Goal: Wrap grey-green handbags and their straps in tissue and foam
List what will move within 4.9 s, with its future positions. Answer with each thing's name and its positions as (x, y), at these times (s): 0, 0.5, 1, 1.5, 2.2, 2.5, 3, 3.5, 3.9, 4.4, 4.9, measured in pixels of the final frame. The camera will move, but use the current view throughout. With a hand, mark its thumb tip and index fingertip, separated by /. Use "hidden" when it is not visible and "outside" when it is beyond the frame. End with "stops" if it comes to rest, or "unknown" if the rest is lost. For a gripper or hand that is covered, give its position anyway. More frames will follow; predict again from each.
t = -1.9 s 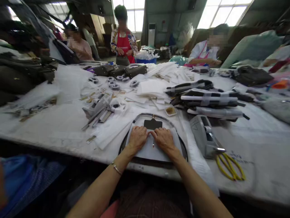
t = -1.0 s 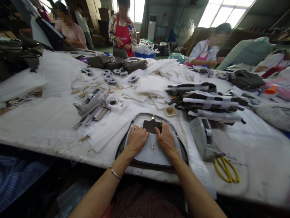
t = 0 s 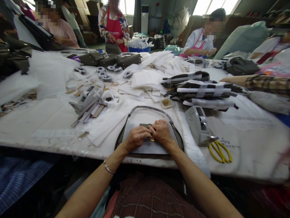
left hand: (146, 134)/(152, 137) (150, 145)/(152, 145) (150, 155)/(152, 143) (150, 156)/(152, 144) (150, 156)/(152, 145) (150, 155)/(151, 144) (142, 151)/(141, 137) (116, 163)/(118, 153) outside unknown
right hand: (149, 126)/(153, 131) (149, 126)/(152, 131) (150, 126)/(153, 130) (149, 138)/(146, 140) (149, 141)/(149, 143) (150, 138)/(149, 139) (150, 143)/(148, 130) (151, 148)/(146, 135) (153, 148)/(147, 136) (153, 147)/(148, 132) (161, 145)/(147, 131)

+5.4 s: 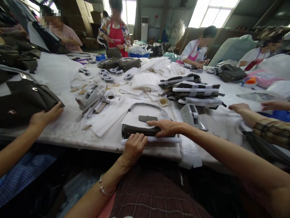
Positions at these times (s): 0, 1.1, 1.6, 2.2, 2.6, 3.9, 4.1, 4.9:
left hand: (145, 140)/(146, 140) (146, 133)/(149, 129) (147, 136)/(152, 130) (146, 138)/(151, 130) (148, 138)/(151, 131) (147, 139)/(151, 133) (147, 140)/(151, 133) (143, 141)/(146, 137)
right hand: (158, 137)/(146, 123) (163, 136)/(155, 129) (165, 135)/(156, 130) (153, 150)/(150, 131) (154, 104)/(152, 105) (159, 132)/(152, 128) (161, 132)/(153, 130) (150, 132)/(142, 128)

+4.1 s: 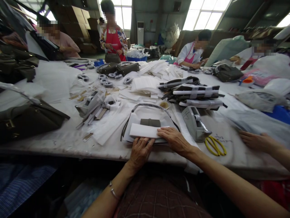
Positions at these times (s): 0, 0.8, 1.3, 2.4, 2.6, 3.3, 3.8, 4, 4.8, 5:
grey-green handbag with white sheet cover: (150, 128) (150, 129) (150, 129) (151, 129) (151, 128) (151, 128) (146, 127) (147, 128) (144, 123) (143, 123)
rectangular white foam pad: (148, 131) (151, 133) (151, 133) (151, 133) (150, 131) (151, 130) (144, 125) (145, 129) (136, 123) (136, 123)
left hand: (151, 145)/(155, 139) (147, 148)/(150, 142) (152, 139)/(156, 129) (154, 142)/(158, 135) (155, 140)/(158, 135) (157, 138)/(159, 134) (153, 134)/(156, 130) (149, 137)/(154, 133) (141, 131)/(144, 124) (142, 131)/(143, 124)
right hand: (165, 136)/(157, 135) (154, 137)/(145, 133) (157, 137)/(151, 133) (164, 140)/(158, 136) (164, 140)/(158, 135) (162, 142)/(159, 134) (159, 133)/(157, 131) (156, 140)/(155, 133) (169, 113)/(169, 109) (184, 128)/(187, 130)

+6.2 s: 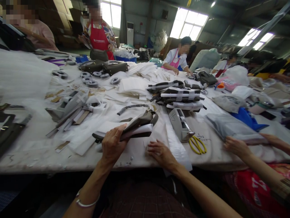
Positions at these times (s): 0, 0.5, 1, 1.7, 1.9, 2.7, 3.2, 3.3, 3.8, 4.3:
grey-green handbag with white sheet cover: (128, 126) (129, 125) (132, 130) (133, 132) stops
white foam tube: (125, 136) (127, 134) (132, 144) (132, 147) stops
rectangular white foam pad: (117, 127) (119, 126) (128, 131) (132, 134) (132, 134) (132, 135) (132, 135) stops
long white tissue strip: (159, 149) (155, 146) (150, 136) (144, 121) (143, 120) (145, 118) (150, 114) (149, 120) (143, 130) (144, 136)
left hand: (128, 133)/(126, 125) (128, 132)/(127, 124) (131, 140)/(138, 132) (139, 144)/(142, 138) (139, 144)/(142, 138) (140, 144)/(143, 139) (138, 143)/(142, 138) stops
right hand: (150, 151)/(148, 149) (149, 131)/(150, 124) unknown

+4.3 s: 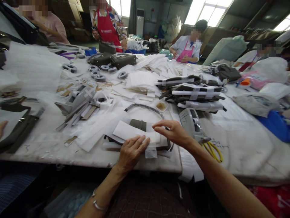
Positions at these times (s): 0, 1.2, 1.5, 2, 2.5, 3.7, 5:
grey-green handbag with white sheet cover: (137, 133) (137, 126) (137, 127) stops
white foam tube: (137, 149) (135, 142) (135, 142) (135, 143) stops
rectangular white foam pad: (136, 134) (132, 127) (132, 127) (133, 129) (134, 131) stops
long white tissue strip: (151, 139) (148, 132) (147, 132) (148, 134) (151, 156) (152, 133) (149, 135)
left hand: (142, 146)/(149, 140) (139, 135)/(146, 130) (138, 135)/(145, 130) (140, 138)/(146, 133) (141, 140)/(146, 135) (142, 141)/(146, 135) (144, 143)/(151, 137)
right hand: (152, 130)/(150, 131) (164, 152)/(164, 152) (152, 176)/(146, 166) (162, 163)/(157, 161) (153, 185)/(147, 189) (159, 135)/(160, 140) (152, 155)/(149, 155)

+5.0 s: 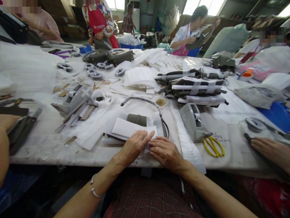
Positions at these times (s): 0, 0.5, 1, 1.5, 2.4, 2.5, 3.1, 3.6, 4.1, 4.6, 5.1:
long white tissue strip: (150, 132) (151, 134) (151, 134) (152, 134) (154, 150) (154, 149) (153, 132) (153, 131) (152, 133) (150, 158) (152, 137)
left hand: (145, 141)/(152, 135) (144, 141)/(151, 134) (145, 141)/(151, 135) (146, 143)/(154, 136) (148, 143)/(156, 136) (147, 143)/(156, 136) (149, 144)/(152, 137) (150, 143)/(152, 142) (149, 143)/(152, 142) (148, 143)/(152, 142) (151, 146)/(151, 142)
right hand: (152, 153)/(150, 153) (148, 120)/(144, 116) (151, 116)/(149, 117) (152, 168)/(147, 161) (154, 185)/(151, 186) (152, 185)/(152, 184) (152, 142)/(152, 145) (157, 172)/(149, 168) (154, 172)/(146, 166) (154, 161)/(147, 162) (152, 135)/(149, 136)

